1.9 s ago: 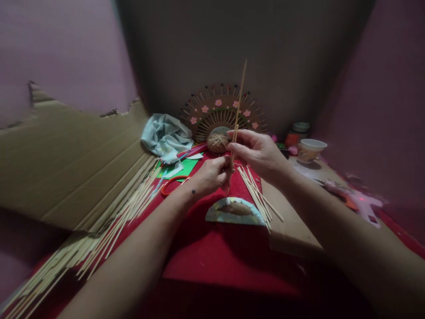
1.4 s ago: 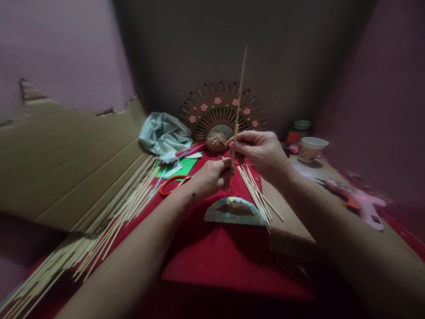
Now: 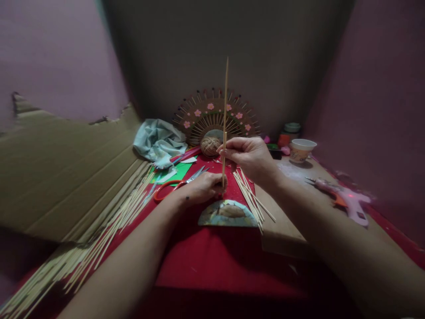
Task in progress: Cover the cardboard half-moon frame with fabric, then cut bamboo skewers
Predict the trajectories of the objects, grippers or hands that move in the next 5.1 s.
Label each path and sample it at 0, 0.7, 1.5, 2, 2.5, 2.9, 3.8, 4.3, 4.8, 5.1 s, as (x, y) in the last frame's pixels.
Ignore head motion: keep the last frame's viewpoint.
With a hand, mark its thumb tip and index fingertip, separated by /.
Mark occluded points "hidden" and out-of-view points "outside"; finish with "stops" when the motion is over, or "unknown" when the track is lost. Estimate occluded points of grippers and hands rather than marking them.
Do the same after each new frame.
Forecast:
scissors with red and yellow handles: (181, 184) (181, 184) (181, 184) (185, 187) (181, 180) (193, 180) (206, 191) (205, 196) stops
bamboo skewer: (225, 124) (222, 140) (226, 141) (252, 117) (247, 188) (257, 187) (248, 195) (250, 200) stops
short bamboo stick: (224, 159) (223, 165) (225, 164) (247, 149) (251, 198) (256, 202) (255, 207) (256, 213) stops
left hand: (223, 191)/(223, 193) (221, 191)/(223, 194) (223, 192)/(222, 194) (205, 177)/(204, 173) (175, 189)/(173, 177) (196, 191)/(202, 175) (211, 199)/(224, 187) (208, 206)/(220, 196) (196, 211)/(211, 205) (195, 211)/(208, 207)
right hand: (219, 151)/(219, 155) (217, 150)/(217, 152) (221, 140)/(218, 146) (243, 118)/(239, 126) (236, 169)/(234, 170) (244, 167)/(238, 169) (239, 183)/(232, 188) (236, 185)/(230, 192) (236, 188)/(238, 194) (235, 185)/(235, 192)

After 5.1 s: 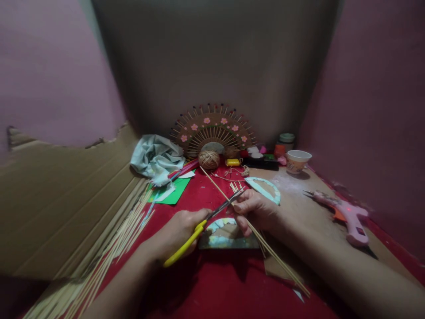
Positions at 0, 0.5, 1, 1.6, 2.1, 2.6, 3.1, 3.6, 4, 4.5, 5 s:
scissors with red and yellow handles: (205, 222) (199, 212) (198, 210) (199, 210) (200, 210) (200, 210) (200, 211) (201, 212) (200, 212) (201, 214) (202, 216)
bamboo skewer: (248, 223) (233, 201) (232, 198) (223, 193) (223, 194) (223, 194) (223, 192) (224, 194) (225, 191) (227, 193) (227, 195)
short bamboo stick: (256, 237) (264, 212) (262, 225) hidden hidden hidden hidden hidden hidden hidden hidden
left hand: (195, 233)/(208, 229) (196, 222)/(204, 220) (194, 221)/(202, 220) (197, 223)/(203, 220) unknown
right hand: (235, 208)/(236, 213) (241, 176)/(238, 176) (227, 183)/(230, 188) (224, 194)/(226, 204) (222, 194)/(228, 198) (219, 194)/(227, 198) (219, 194)/(226, 200) (222, 194)/(229, 200) (223, 194)/(227, 198) (227, 197)/(232, 199) (227, 197)/(231, 199)

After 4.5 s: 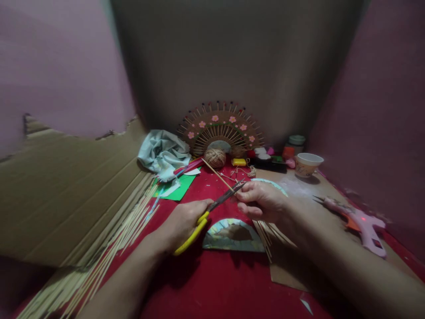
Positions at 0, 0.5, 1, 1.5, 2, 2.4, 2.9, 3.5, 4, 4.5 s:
scissors with red and yellow handles: (207, 213) (207, 214) (207, 214) (193, 196) (183, 202) stops
bamboo skewer: (235, 193) (235, 195) (233, 195) (254, 195) (225, 201) (220, 208) (219, 205) (257, 251) (260, 214) (269, 208)
left hand: (210, 216)/(216, 213) (196, 226)/(208, 216) (194, 226)/(203, 221) (196, 202)/(193, 197) (207, 200)/(214, 189) (216, 206)/(213, 204) (214, 203)/(212, 204) (214, 198)/(213, 205) (211, 199)/(212, 199) (209, 199)/(211, 203)
right hand: (235, 197)/(240, 199) (235, 197)/(239, 199) (233, 198)/(239, 199) (244, 182)/(240, 181) (223, 206)/(229, 215) (218, 212)/(226, 221) (218, 207)/(220, 212) (228, 196)/(228, 198) (246, 172)/(245, 172) (251, 173)/(248, 166)

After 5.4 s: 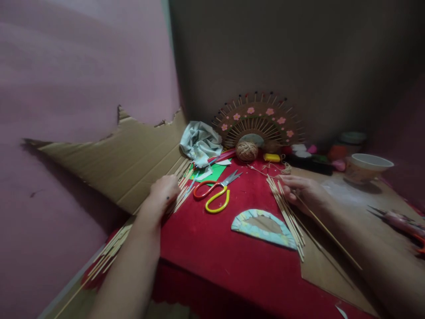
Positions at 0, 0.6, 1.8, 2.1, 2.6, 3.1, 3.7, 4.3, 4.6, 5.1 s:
bamboo skewer: (321, 223) (322, 225) (280, 156) (281, 161) (284, 160) (281, 163) (281, 164) (279, 165) stops
bamboo skewer: hidden hidden (290, 120) (297, 121) (306, 114) (296, 117) (296, 120) (294, 117) (289, 117) (288, 131)
left hand: (177, 189)/(177, 189) (174, 193)/(173, 191) (274, 169)/(276, 170) (274, 186)/(279, 188) (277, 188)/(277, 196) (275, 193)/(272, 198) (271, 194)/(270, 197) (268, 195)/(270, 196) (269, 195)/(269, 198) (267, 195)/(267, 199)
right hand: (282, 182)/(279, 177) (282, 181)/(280, 177) (284, 154)/(288, 158) (284, 154)/(289, 159) (284, 154)/(288, 157) (281, 156)/(280, 154) (282, 155)/(278, 155) (278, 158)/(280, 160) (276, 160)/(276, 159) (277, 157)/(274, 151)

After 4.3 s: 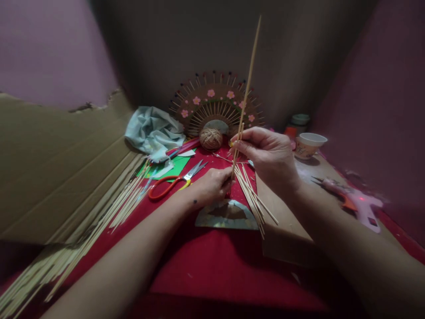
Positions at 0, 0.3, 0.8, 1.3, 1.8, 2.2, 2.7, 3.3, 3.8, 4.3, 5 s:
scissors with red and yellow handles: (181, 180) (181, 180) (181, 180) (181, 180) (181, 180) (183, 182) (178, 173) (195, 191) (198, 193) stops
bamboo skewer: (238, 151) (236, 151) (237, 153) (236, 155) (241, 156) (247, 189) (250, 194) (254, 205) (255, 211) (253, 212) (251, 211)
bamboo skewer: (246, 96) (242, 96) (242, 112) (242, 113) (251, 106) (248, 191) (250, 198) (255, 203) (253, 205) stops
left hand: (232, 183)/(233, 185) (232, 183)/(232, 187) (231, 183)/(231, 188) (231, 186)/(229, 190) (237, 187)/(236, 192) (187, 185)/(180, 181) (180, 188)/(180, 172) (197, 196)/(209, 178) (201, 200)/(214, 182) (204, 199)/(218, 179) (190, 209)/(208, 201)
right hand: (233, 143)/(235, 145) (231, 146)/(231, 145) (232, 142)/(228, 136) (233, 140)/(230, 143) (238, 135)/(237, 138) (234, 164)/(237, 165) (239, 176)/(238, 177) (245, 184)/(240, 189) (245, 188)/(239, 192) (237, 188)/(236, 194) (233, 188)/(231, 193)

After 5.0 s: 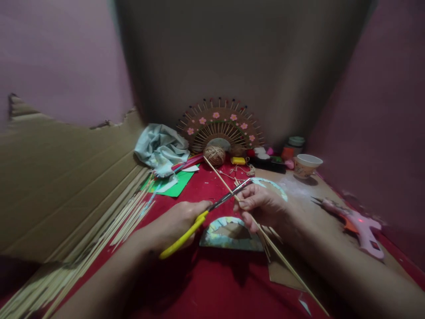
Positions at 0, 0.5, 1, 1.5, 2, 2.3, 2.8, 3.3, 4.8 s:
scissors with red and yellow handles: (206, 212) (201, 204) (201, 203) (206, 206) (206, 209) (207, 207) (205, 211) (205, 208) (181, 197)
bamboo skewer: (258, 230) (255, 211) (256, 214) hidden hidden hidden hidden hidden hidden
bamboo skewer: (258, 225) (249, 209) (239, 197) (235, 191) (235, 193) (233, 190) (234, 193) (236, 188) (255, 204)
left hand: (196, 227)/(214, 219) (192, 219)/(202, 217) (190, 220)/(202, 215) (206, 213)/(215, 201) (199, 220)/(214, 202) (198, 220)/(210, 207) (203, 218)/(215, 202) (197, 222)/(208, 212) (184, 203)/(178, 199)
right hand: (241, 207)/(238, 211) (240, 184)/(239, 185) (241, 177)/(239, 182) (231, 192)/(235, 204) (232, 195)/(232, 201) (229, 191)/(232, 202) (231, 196)/(236, 201) (231, 189)/(234, 195) (237, 188)/(231, 191)

